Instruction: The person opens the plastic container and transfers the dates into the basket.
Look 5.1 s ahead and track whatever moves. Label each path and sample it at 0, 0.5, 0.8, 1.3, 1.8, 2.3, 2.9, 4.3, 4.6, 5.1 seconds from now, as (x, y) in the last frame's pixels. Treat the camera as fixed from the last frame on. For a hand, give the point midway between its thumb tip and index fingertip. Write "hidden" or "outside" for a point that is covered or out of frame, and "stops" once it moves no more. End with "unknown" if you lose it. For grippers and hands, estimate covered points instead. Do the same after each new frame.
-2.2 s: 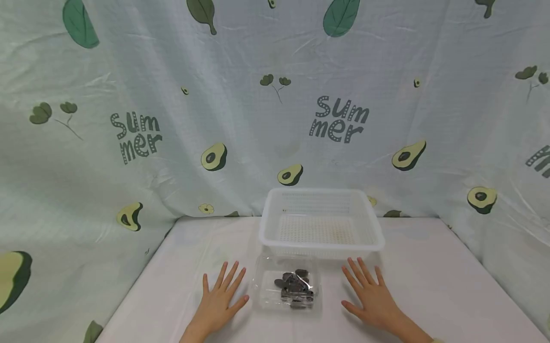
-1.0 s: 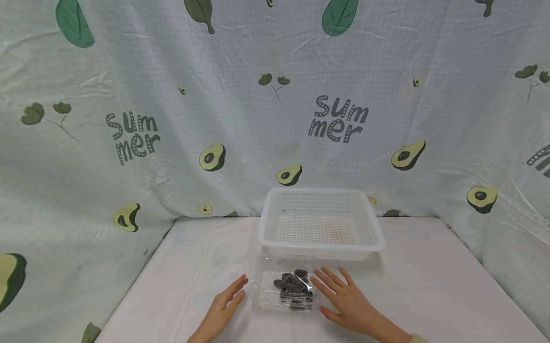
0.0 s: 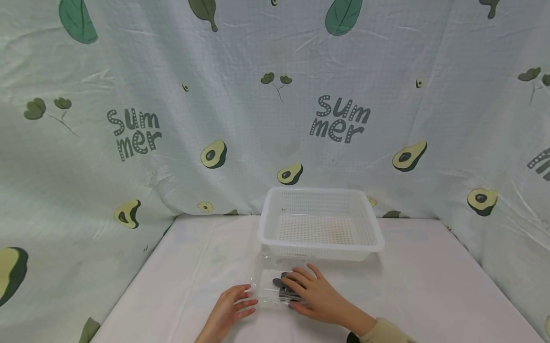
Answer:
right hand: (282, 292) (269, 295) (264, 296) (255, 300) (252, 303) (253, 306) (254, 305) (287, 298) (305, 298) (315, 297)

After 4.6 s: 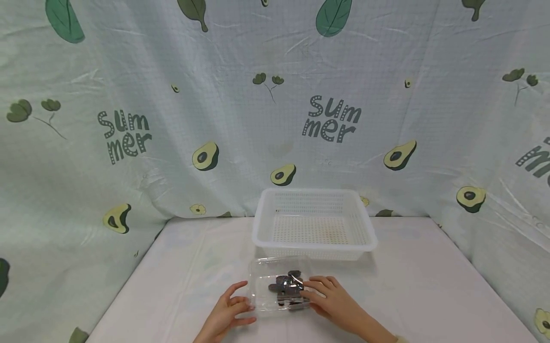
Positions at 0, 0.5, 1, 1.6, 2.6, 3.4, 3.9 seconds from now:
left hand: (245, 291) (245, 292) (245, 291) (246, 292) (249, 273) stops
right hand: (299, 298) (310, 298) (308, 293) (307, 261) (309, 245) (310, 268) (294, 288)

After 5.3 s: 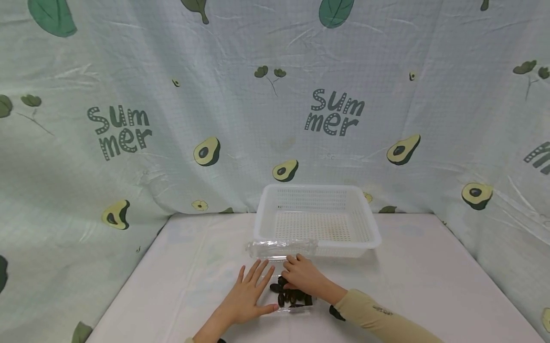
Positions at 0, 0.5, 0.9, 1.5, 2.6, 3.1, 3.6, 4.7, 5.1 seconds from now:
dark brown date: hidden hidden (284, 286) (285, 287) (321, 281) (346, 263) (356, 234) (317, 200) (312, 192)
right hand: (281, 282) (279, 284) (280, 286) (282, 286) (315, 284) (342, 266) (348, 238) (314, 201) (309, 193)

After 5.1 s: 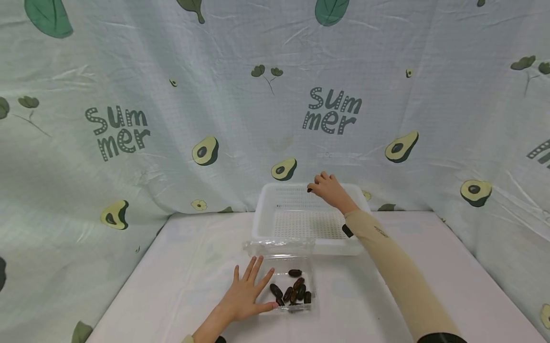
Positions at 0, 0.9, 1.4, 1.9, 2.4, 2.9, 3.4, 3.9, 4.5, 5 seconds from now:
dark brown date: (310, 190) (318, 189) (308, 215) stops
right hand: (308, 191) (313, 188) (314, 184) (316, 185) (317, 200) (321, 227) (328, 254) (311, 279) (297, 288) (290, 291)

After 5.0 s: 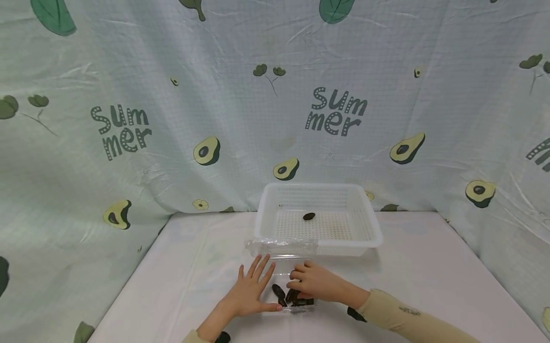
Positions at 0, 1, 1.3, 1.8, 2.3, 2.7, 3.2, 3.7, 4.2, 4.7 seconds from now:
dark brown date: (290, 295) (290, 298) (290, 298) (291, 299) (291, 299) (293, 296) (307, 293) (315, 290) (321, 284) (335, 264)
right hand: (290, 293) (288, 299) (287, 300) (288, 299) (287, 298) (291, 295) (305, 291) (313, 289) (318, 285) (330, 265)

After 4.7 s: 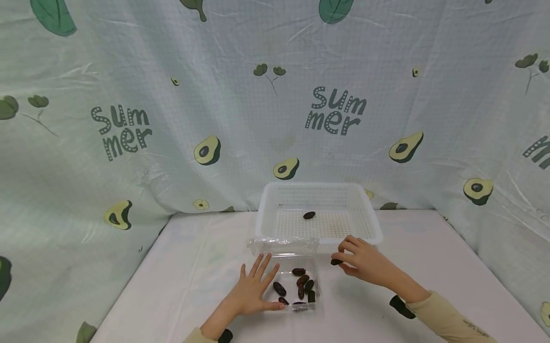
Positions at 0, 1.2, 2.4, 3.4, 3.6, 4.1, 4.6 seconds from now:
dark brown date: (336, 261) (328, 188) (322, 181) (318, 209) stops
right hand: (332, 262) (325, 189) (320, 181) (324, 180) (324, 181) (322, 196) (333, 219)

